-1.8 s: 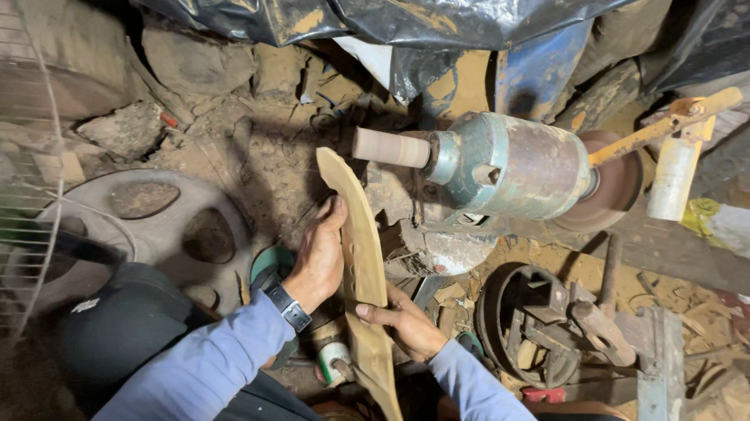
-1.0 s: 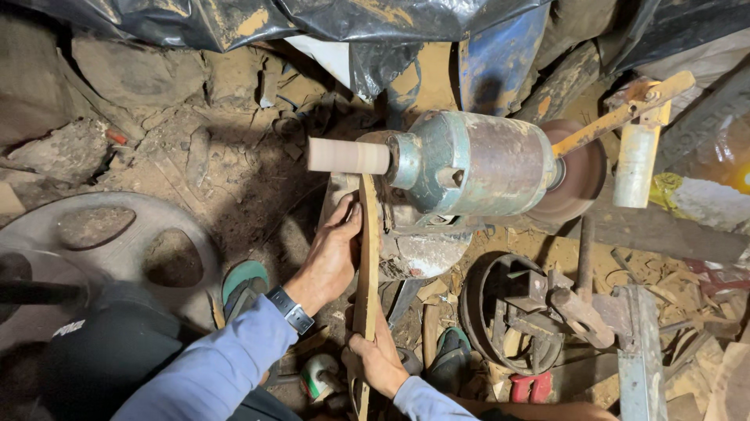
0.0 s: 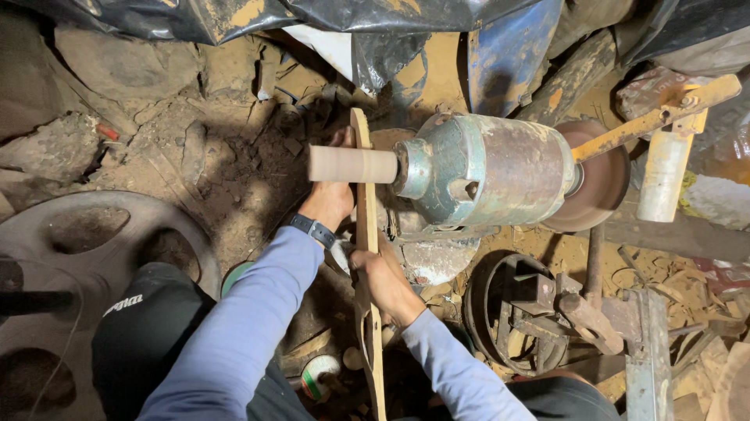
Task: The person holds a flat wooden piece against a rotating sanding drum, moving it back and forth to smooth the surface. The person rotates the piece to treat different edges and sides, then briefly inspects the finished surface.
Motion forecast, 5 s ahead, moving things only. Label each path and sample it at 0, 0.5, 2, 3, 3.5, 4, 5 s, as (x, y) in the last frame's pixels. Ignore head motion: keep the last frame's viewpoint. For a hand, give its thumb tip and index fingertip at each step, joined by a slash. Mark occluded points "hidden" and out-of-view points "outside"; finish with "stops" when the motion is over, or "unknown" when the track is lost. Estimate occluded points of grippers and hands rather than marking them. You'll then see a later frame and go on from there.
flat curved wooden piece: (367, 240) (365, 248) (369, 278) (364, 263) (374, 325) (380, 324) (390, 318)
left hand: (346, 134)/(353, 130) (347, 151)/(353, 153) (360, 172)/(370, 166) (355, 173)/(356, 161) (375, 256)/(359, 226) (357, 235)/(361, 218) (353, 179)/(369, 168)
right hand: (358, 255)/(356, 232) (353, 277)/(372, 238) (358, 307)/(357, 282) (353, 299)/(352, 273) (357, 356)/(346, 334) (383, 272)/(366, 279) (383, 233)/(375, 237)

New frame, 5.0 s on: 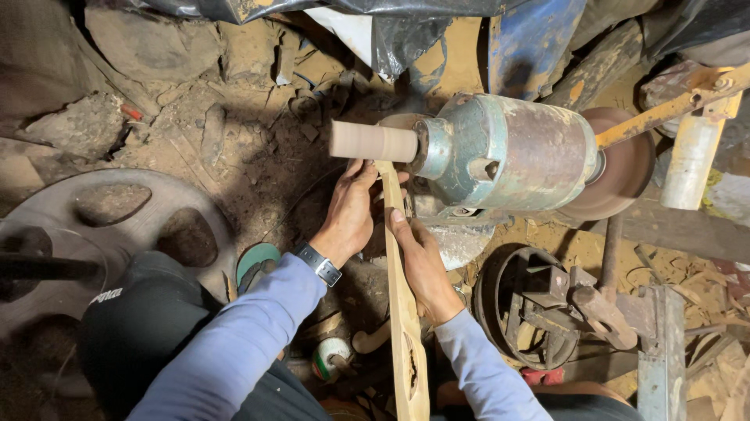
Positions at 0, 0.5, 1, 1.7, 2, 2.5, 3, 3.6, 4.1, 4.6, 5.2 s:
flat curved wooden piece: (402, 298) (402, 312) (406, 303) (403, 327) (433, 311) (440, 276) (409, 303) (401, 283) (386, 309) (379, 289) (371, 246)
left hand: (370, 161)/(386, 151) (371, 206)/(373, 186) (364, 161)/(361, 149) (368, 199)/(372, 184) (367, 175)/(371, 163) (360, 152)/(366, 141) (361, 171)/(376, 165) (370, 154)/(386, 146) (367, 205)/(374, 199) (365, 182)/(368, 170) (359, 146)/(362, 136)
right hand: (398, 214)/(389, 219) (400, 253)/(379, 277) (400, 219)/(364, 233) (405, 261)/(368, 277) (416, 230)/(372, 242) (421, 202)/(376, 210) (403, 236)/(383, 260) (403, 207)/(391, 209) (366, 268)/(397, 249) (360, 264)/(372, 245) (356, 213)/(365, 181)

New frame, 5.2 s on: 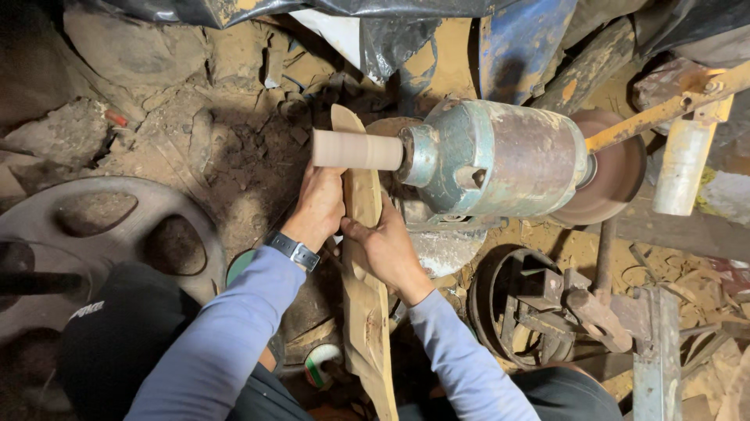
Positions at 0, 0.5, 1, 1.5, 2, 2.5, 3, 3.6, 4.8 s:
flat curved wooden piece: (361, 255) (361, 252) (360, 290) (369, 299) (387, 264) (390, 236) (395, 285) (382, 280) (348, 230)
left hand: (347, 153)/(350, 142) (347, 161)/(346, 149) (363, 216)/(356, 186) (375, 246)/(374, 210) (354, 172)/(373, 164) (358, 148)/(376, 146) (359, 203)/(383, 189) (357, 263)/(388, 243) (306, 212)/(302, 202)
right hand: (344, 222)/(353, 189) (343, 236)/(353, 202) (345, 293)/(361, 254) (343, 310)/(366, 273) (363, 279)/(391, 215) (368, 244)/(400, 184) (379, 311)/(403, 242) (399, 355)/(409, 289) (383, 320)/(386, 299)

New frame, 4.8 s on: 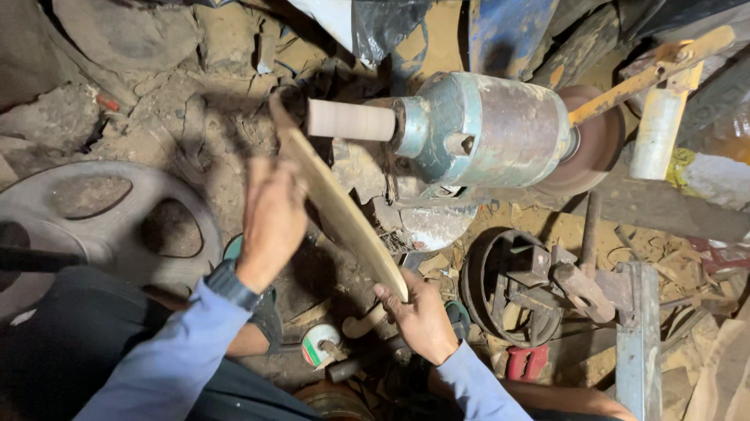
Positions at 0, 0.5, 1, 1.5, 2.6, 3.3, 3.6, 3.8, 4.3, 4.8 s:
flat curved wooden piece: (339, 205) (344, 209) (358, 153) (357, 105) (366, 237) (372, 264) (373, 263) (373, 240) (361, 164) (362, 113)
left hand: (297, 187)/(293, 178) (310, 155)/(320, 152) (336, 85)/(354, 94) (333, 67)/(359, 87) (350, 219)/(368, 216) (358, 252)/(374, 248) (359, 248)/(379, 254) (357, 228)/(372, 221) (333, 125)/(353, 130) (342, 71)/(354, 93)
right hand: (374, 290)/(377, 272) (334, 261)/(344, 227) (351, 182)/(360, 159) (352, 162)/(352, 172) (356, 345)/(365, 300) (362, 374)/(371, 334) (361, 375)/(369, 334) (369, 355)/(376, 310) (349, 234)/(360, 201) (353, 171)/(358, 169)

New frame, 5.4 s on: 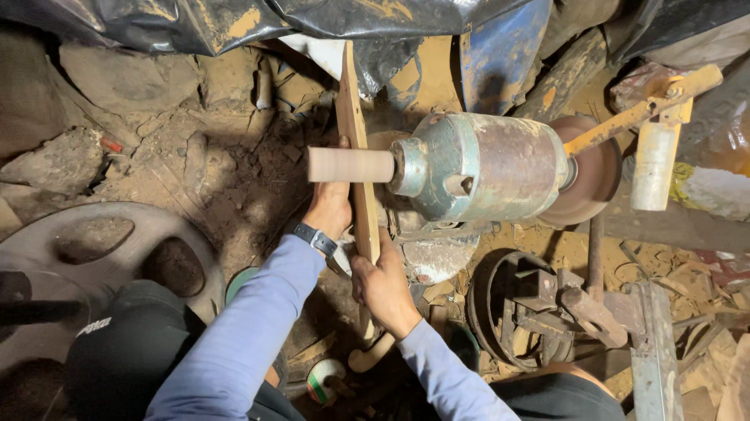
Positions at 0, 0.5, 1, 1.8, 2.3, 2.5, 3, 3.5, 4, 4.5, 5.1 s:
flat curved wooden piece: (363, 189) (370, 268) (363, 300) (340, 149) (339, 162) (347, 197) (362, 269) (365, 318) (364, 292) (367, 247) (341, 152)
left hand: (340, 145)/(349, 149) (353, 229)/(362, 228) (350, 278)/(341, 265) (320, 131)/(324, 137) (319, 139)/(328, 146) (332, 172)/(340, 166) (347, 264)/(351, 256) (351, 328)/(340, 308) (347, 293)/(336, 274) (339, 202)/(344, 191) (308, 120)/(315, 121)
right hand: (355, 260)/(357, 230) (363, 367)/(367, 332) (372, 412)/(363, 378) (340, 201)/(338, 201) (342, 227)/(342, 220) (346, 261)/(348, 256) (367, 367)/(368, 346) outside/(387, 388) (381, 395)/(378, 397) (370, 324)/(372, 330) (355, 218)/(355, 213)

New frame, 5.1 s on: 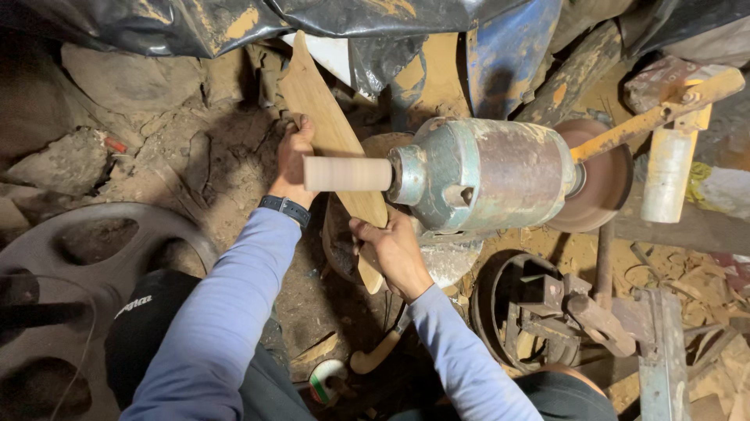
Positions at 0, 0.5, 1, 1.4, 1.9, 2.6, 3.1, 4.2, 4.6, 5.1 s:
flat curved wooden piece: (340, 150) (351, 218) (366, 318) (356, 227) (364, 140) (366, 205) (374, 289) (368, 277) (347, 255) (339, 231)
left hand: (305, 115)/(312, 115) (325, 180)/(330, 167) (338, 284)/(350, 267) (324, 182)/(368, 192) (339, 133)/(371, 138) (345, 196)/(381, 198) (351, 282)/(385, 271) (320, 221)/(362, 214) (301, 208)/(329, 196) (294, 186)/(313, 173)
right hand: (353, 223)/(354, 216) (357, 301)/(361, 297) (369, 416)/(381, 372) (374, 315)/(363, 283) (376, 204)/(363, 203) (380, 285)/(365, 269) (384, 397)/(364, 346) (391, 346)/(384, 320) (379, 319)/(364, 295) (374, 293)/(359, 272)

